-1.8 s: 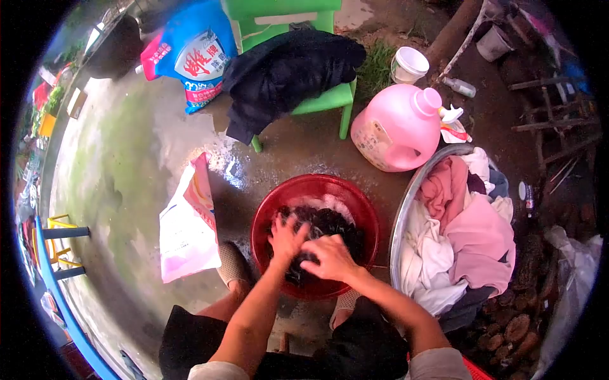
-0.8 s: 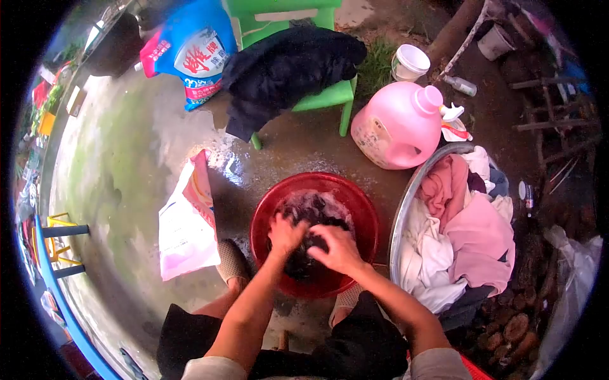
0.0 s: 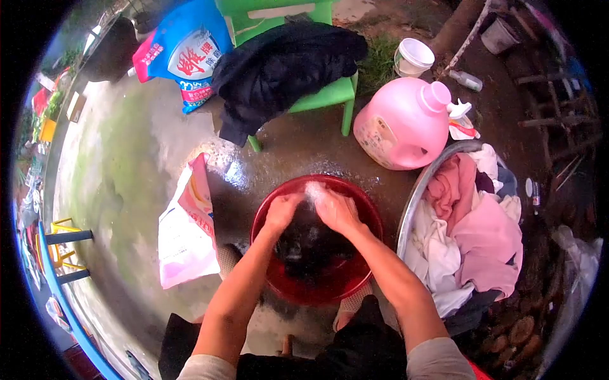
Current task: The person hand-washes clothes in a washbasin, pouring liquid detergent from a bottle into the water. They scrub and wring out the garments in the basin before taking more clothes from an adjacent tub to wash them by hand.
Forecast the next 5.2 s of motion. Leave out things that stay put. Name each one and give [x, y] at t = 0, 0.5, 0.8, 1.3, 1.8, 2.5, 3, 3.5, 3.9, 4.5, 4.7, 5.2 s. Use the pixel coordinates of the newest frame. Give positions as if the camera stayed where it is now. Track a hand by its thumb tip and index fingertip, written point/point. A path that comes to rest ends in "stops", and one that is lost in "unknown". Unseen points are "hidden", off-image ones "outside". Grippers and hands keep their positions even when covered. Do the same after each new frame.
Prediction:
wet black garment: [311, 239] [317, 251] [317, 247] [316, 240] [313, 247] [313, 247] [314, 241] [315, 243] [315, 239] [314, 238] [312, 242] [312, 235]
left hand: [300, 194]/[301, 196] [322, 258]/[313, 250] [309, 217]/[298, 214] [309, 233]/[294, 220] [306, 227]/[297, 221] [316, 260]/[310, 249] [305, 211]/[295, 200] [317, 252]/[309, 238] [302, 195]/[297, 204] [316, 244]/[308, 236] [310, 203]/[304, 202] [311, 246]/[298, 239]
right hand: [318, 203]/[318, 194] [327, 258]/[327, 237] [319, 217]/[322, 212] [317, 274]/[311, 252] [313, 242]/[314, 210] [321, 260]/[326, 236] [318, 207]/[320, 202] [321, 266]/[323, 231] [317, 221]/[317, 193] [315, 261]/[319, 228] [315, 232]/[320, 203] [320, 272]/[328, 233]

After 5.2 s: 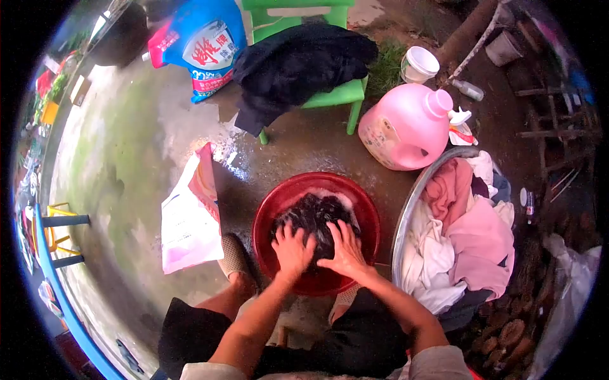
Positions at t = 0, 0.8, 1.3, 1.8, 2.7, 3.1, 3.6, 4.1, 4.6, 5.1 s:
wet black garment: [315, 226] [318, 231] [378, 220] [313, 250] [300, 289] [286, 283] [290, 285] [299, 238] [313, 27] [297, 47]
wet black garment with white label: hidden hidden [340, 244] [340, 244] [340, 244] [340, 244] [340, 244] [340, 244] [340, 244] [315, 230]
left hand: [313, 237]/[301, 231] [290, 226]/[285, 214] [330, 301]/[311, 266] [313, 308]/[325, 298] [303, 314]/[324, 302] [315, 311]/[320, 307] [326, 291]/[334, 271] [312, 270]/[322, 253] [267, 11]/[268, 15] [303, 206]/[289, 190]
right hand: [321, 262]/[330, 225] [352, 236]/[358, 226] unknown

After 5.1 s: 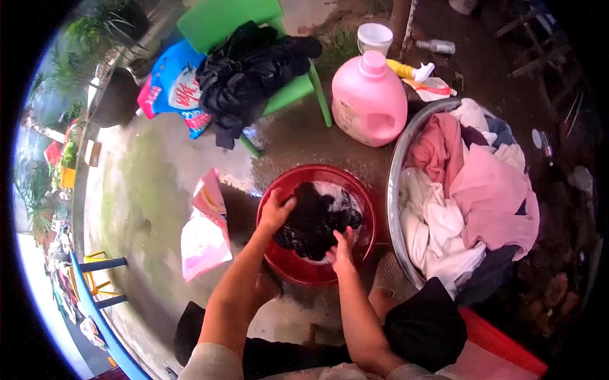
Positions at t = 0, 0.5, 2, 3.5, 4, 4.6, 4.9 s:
wet black garment with white label: [314, 221] [320, 232] [301, 245] [281, 328] [267, 338] [324, 255] [316, 232]
left hand: [295, 200]/[283, 190] [339, 254]/[327, 249] [288, 262]/[282, 250] [225, 349]/[197, 295] [287, 271]/[273, 241] [300, 273]/[305, 256] [303, 260]/[298, 236]
right hand: [336, 233]/[348, 228] [338, 223]/[322, 219] [312, 246]/[327, 214] [269, 288]/[279, 258] unknown

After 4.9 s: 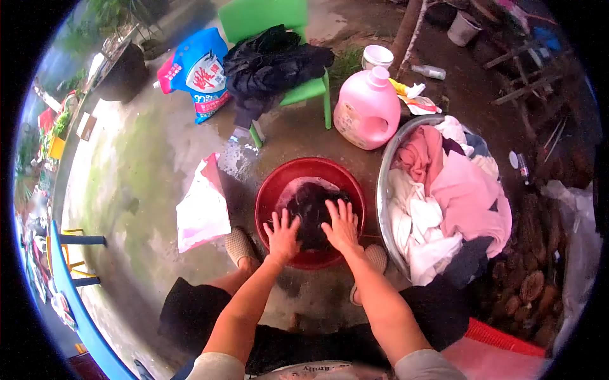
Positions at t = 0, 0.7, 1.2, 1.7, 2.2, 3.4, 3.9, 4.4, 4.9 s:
wet black garment with white label: [312, 215] [309, 213] [317, 202] [298, 193] [304, 218] [284, 216] [278, 216] [281, 214] [296, 207]
left hand: [297, 241]/[295, 217] [293, 236]/[287, 219] [309, 234]/[305, 201] [275, 316]/[251, 263] [281, 243]/[302, 226] [263, 223]/[295, 209] [309, 223]/[321, 208] [293, 238]/[314, 222] [302, 220]/[299, 206]
right hand: [326, 225]/[330, 201] [314, 212]/[316, 201] [337, 248]/[345, 202] [331, 204]/[320, 185] [351, 219]/[327, 219] [354, 205]/[330, 198] [350, 211]/[330, 194] [349, 204]/[333, 191] [345, 214]/[329, 223]

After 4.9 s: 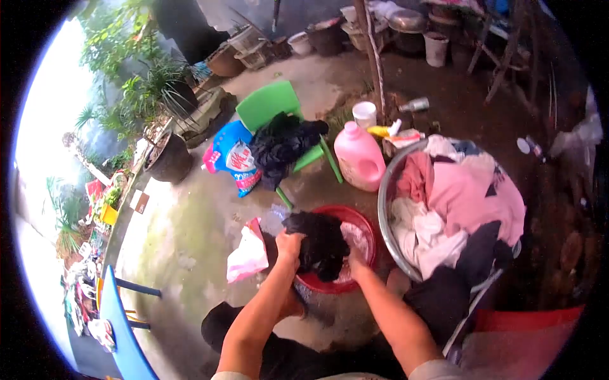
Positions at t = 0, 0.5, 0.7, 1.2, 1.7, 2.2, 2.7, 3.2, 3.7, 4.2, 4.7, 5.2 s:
red plastic basin: [332, 249] [332, 249] [332, 249] [334, 249] [334, 243] [335, 212] [336, 226] [332, 245] stops
wet black garment with white label: [317, 243] [275, 130] [278, 142] stops
salmon pink garment: [415, 178] [415, 178] [415, 178] [415, 178] [415, 178] [415, 178] [415, 178] [415, 178] [415, 178] [414, 174] [406, 197] [405, 202]
white garment: [422, 236] [422, 236] [422, 236] [422, 236] [422, 236] [422, 236] [422, 236] [428, 228] [432, 232] [443, 243] stops
cream garment: hidden [472, 160] [472, 160] [472, 160] [472, 160] [472, 160] [472, 160] [472, 160] [472, 160] [472, 160] [472, 160] [440, 158]
left hand: [303, 234]/[301, 227] [243, 125]/[244, 120] [258, 141]/[253, 139] [300, 238]/[298, 235] [296, 252]/[292, 253] [352, 194]/[346, 192] [297, 230]/[296, 231] [308, 262]/[300, 252] [396, 221]/[397, 209] [398, 223]/[395, 217] [398, 220]/[397, 207] [395, 220]/[397, 214]
right hand: [350, 238]/[342, 250] [324, 249]/[323, 252] [324, 252]/[323, 255] [341, 221]/[344, 223] [363, 267]/[367, 278] [354, 257]/[357, 263] [373, 249]/[373, 260] [399, 231]/[407, 214] [399, 209]/[402, 208] [414, 177]/[420, 167] [413, 216]/[413, 207] [414, 175]/[418, 178]

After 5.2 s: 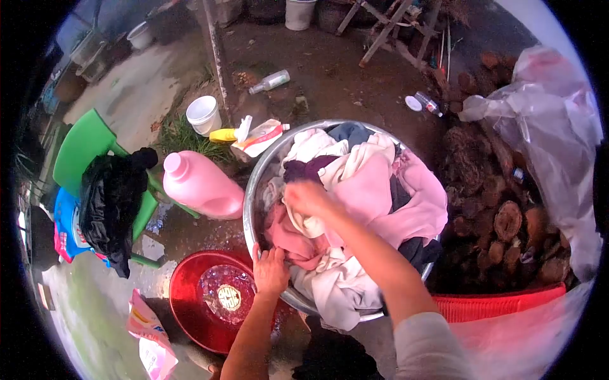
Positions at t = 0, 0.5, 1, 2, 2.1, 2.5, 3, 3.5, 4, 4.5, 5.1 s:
dark purple garment: [304, 171] [318, 205] [309, 263] [214, 293] [199, 299] [145, 326] [222, 293] stops
light pink garment: [366, 195] [366, 195] [366, 195] [366, 195] [366, 195] [366, 195] [366, 195] [358, 224] [368, 274] [362, 260] [362, 260]
cream garment: [328, 185] [356, 252] [356, 252] [356, 252] [356, 252] [356, 252] [356, 252] [356, 252] [349, 247] [319, 255] [319, 255]
white patterned garment: [314, 146] [314, 146] [314, 146] [314, 146] [314, 146] [314, 146] [314, 146] [314, 146] [314, 146] [310, 163] [313, 192]
left hand: [282, 264]/[281, 256] [281, 264]/[280, 255] [312, 293]/[291, 272] [155, 353]/[147, 312] [140, 362]/[131, 322] [102, 379]/[95, 350] [185, 336]/[179, 330] [278, 298]/[274, 288] [312, 255]/[304, 233] [320, 294]/[318, 262] [314, 286]/[311, 260]
right hand: [288, 197]/[294, 198] [316, 213]/[324, 216] [287, 307]/[304, 308] [323, 267]/[315, 242] [296, 276]/[287, 251] [158, 335]/[151, 313] [323, 301]/[322, 289] [360, 192]/[363, 175] [334, 279]/[337, 272] [312, 175]/[315, 156] [312, 230]/[325, 220]

